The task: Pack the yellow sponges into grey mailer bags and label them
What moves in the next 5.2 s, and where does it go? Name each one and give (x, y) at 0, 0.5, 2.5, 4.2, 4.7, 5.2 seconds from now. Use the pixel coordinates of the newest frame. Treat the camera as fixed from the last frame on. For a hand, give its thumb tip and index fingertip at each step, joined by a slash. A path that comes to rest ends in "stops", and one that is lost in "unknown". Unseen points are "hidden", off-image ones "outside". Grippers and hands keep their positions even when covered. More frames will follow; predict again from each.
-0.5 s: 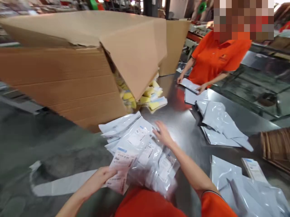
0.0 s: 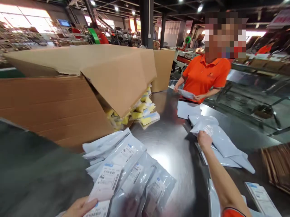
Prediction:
strip of shipping labels: (90, 210) outside (111, 212) hidden hidden outside
grey mailer bag: (204, 126) (103, 190) (103, 190) hidden hidden hidden
grey mailer bag: hidden hidden hidden (119, 182) (106, 179) outside
right hand: (201, 136)/(200, 136) (106, 190)/(106, 173) (119, 190)/(118, 198) (138, 156)/(140, 152) (107, 191)/(106, 173) outside

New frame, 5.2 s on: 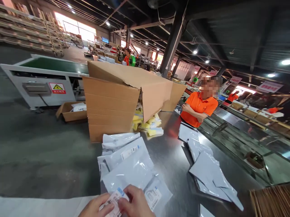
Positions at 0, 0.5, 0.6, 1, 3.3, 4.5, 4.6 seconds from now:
strip of shipping labels: (113, 204) outside outside outside (98, 203) (87, 183) (93, 179)
left hand: (117, 202)/(116, 206) (118, 208)/(118, 209) (117, 207)/outside outside unknown
right hand: (119, 202)/(119, 202) (121, 214)/(124, 216) (121, 215)/outside (125, 215)/outside (127, 175)/(122, 186) (141, 158)/(145, 157) (139, 163)/(148, 156)

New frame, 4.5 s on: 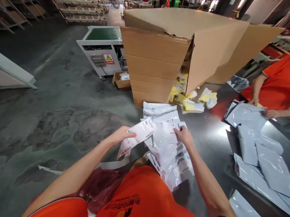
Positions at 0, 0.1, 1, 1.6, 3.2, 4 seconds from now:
strip of shipping labels: (135, 136) (139, 135) (157, 138) (141, 133) (147, 132) (165, 124)
grey mailer bag: (258, 181) (258, 181) (268, 181) (175, 130) (165, 143) hidden
left hand: (137, 136)/(138, 138) (138, 136)/(139, 137) (160, 137)/(156, 138) (143, 136)/(141, 137) (141, 135)/(138, 136) (161, 126)/(158, 128)
right hand: (176, 129)/(180, 129) (174, 133)/(183, 129) (244, 172)/(245, 171) (160, 139)/(160, 133) (183, 120)/(184, 124) (158, 127)/(158, 122)

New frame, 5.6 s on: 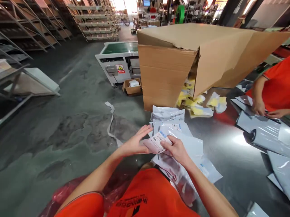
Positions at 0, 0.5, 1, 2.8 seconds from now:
strip of shipping labels: (155, 143) (148, 155) (154, 159) hidden
left hand: (153, 151)/(154, 135) (158, 147)/(151, 148) (168, 153)/(158, 150) unknown
right hand: (161, 141)/(164, 146) (178, 149)/(178, 154) (179, 154)/(178, 158) (201, 143)/(209, 141)

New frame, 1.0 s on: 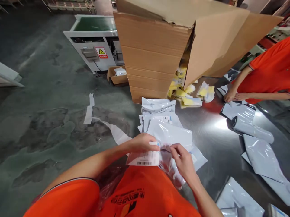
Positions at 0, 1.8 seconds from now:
right hand: (170, 148)/(169, 152) (190, 134)/(197, 131)

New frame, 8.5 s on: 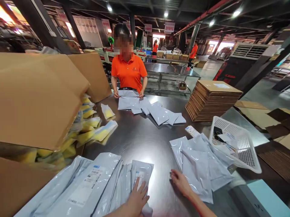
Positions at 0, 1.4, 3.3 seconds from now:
grey mailer bag: (141, 179) (181, 131) (181, 131)
left hand: outside/(152, 199) (179, 148)/(179, 146) (166, 159)/(163, 157)
right hand: (171, 172)/(171, 169) (191, 129)/(193, 128) (168, 140)/(169, 142)

